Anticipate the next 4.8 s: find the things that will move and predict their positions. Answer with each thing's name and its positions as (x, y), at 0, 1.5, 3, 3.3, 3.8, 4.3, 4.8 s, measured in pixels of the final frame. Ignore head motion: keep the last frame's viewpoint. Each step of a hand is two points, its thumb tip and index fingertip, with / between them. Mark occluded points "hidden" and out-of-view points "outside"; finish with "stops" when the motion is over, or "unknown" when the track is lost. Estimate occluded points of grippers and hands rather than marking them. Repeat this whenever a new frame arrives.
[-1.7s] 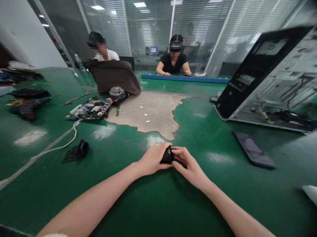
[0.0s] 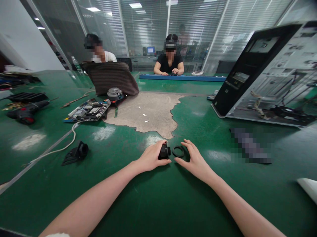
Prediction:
black plastic housing with threaded neck: (164, 152) (166, 158) stops
black plastic ring: (178, 151) (171, 158) stops
left hand: (170, 162)/(168, 143) (173, 171)/(172, 148) (172, 169)/(171, 147) stops
right hand: (178, 158)/(179, 144) (173, 161)/(170, 154) (171, 161)/(169, 154) (171, 157)/(170, 153) (172, 156)/(170, 153) (172, 158)/(170, 154) (172, 161)/(170, 153)

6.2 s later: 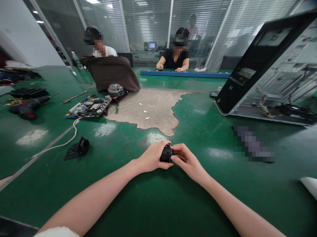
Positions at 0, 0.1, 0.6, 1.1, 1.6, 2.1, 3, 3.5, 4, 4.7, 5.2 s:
left hand: (171, 165)/(172, 144) (171, 165)/(173, 144) (173, 165)/(173, 143) (174, 162)/(172, 140) (173, 160)/(170, 140) (175, 159)/(172, 141) (173, 152)/(174, 144) (173, 152)/(174, 145) (173, 153)/(173, 145) (174, 165)/(172, 144) (174, 163)/(171, 142)
right hand: (173, 157)/(171, 150) (173, 158)/(172, 152) (172, 153)/(171, 149) (173, 151)/(170, 146) (171, 155)/(170, 146) (173, 153)/(170, 145) (174, 153)/(171, 144) (173, 153)/(170, 145) (172, 154)/(170, 145) (172, 155)/(170, 146) (171, 155)/(170, 143)

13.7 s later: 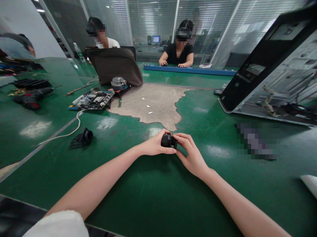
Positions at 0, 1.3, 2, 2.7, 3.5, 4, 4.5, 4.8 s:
black plastic housing with threaded neck: (167, 141) (170, 148) (171, 150) (170, 153) (167, 147) stops
black plastic ring: (174, 142) (177, 147) (176, 148) (175, 152) (172, 146) stops
left hand: (176, 153)/(175, 136) (181, 165)/(176, 137) (181, 165)/(176, 135) (177, 167)/(180, 141) (173, 157)/(174, 141) stops
right hand: (177, 149)/(174, 136) (176, 152)/(175, 142) (174, 153)/(173, 147) (175, 160)/(177, 150) (172, 154)/(173, 145) (173, 150)/(173, 146) (173, 148)/(173, 144) (174, 147)/(174, 145)

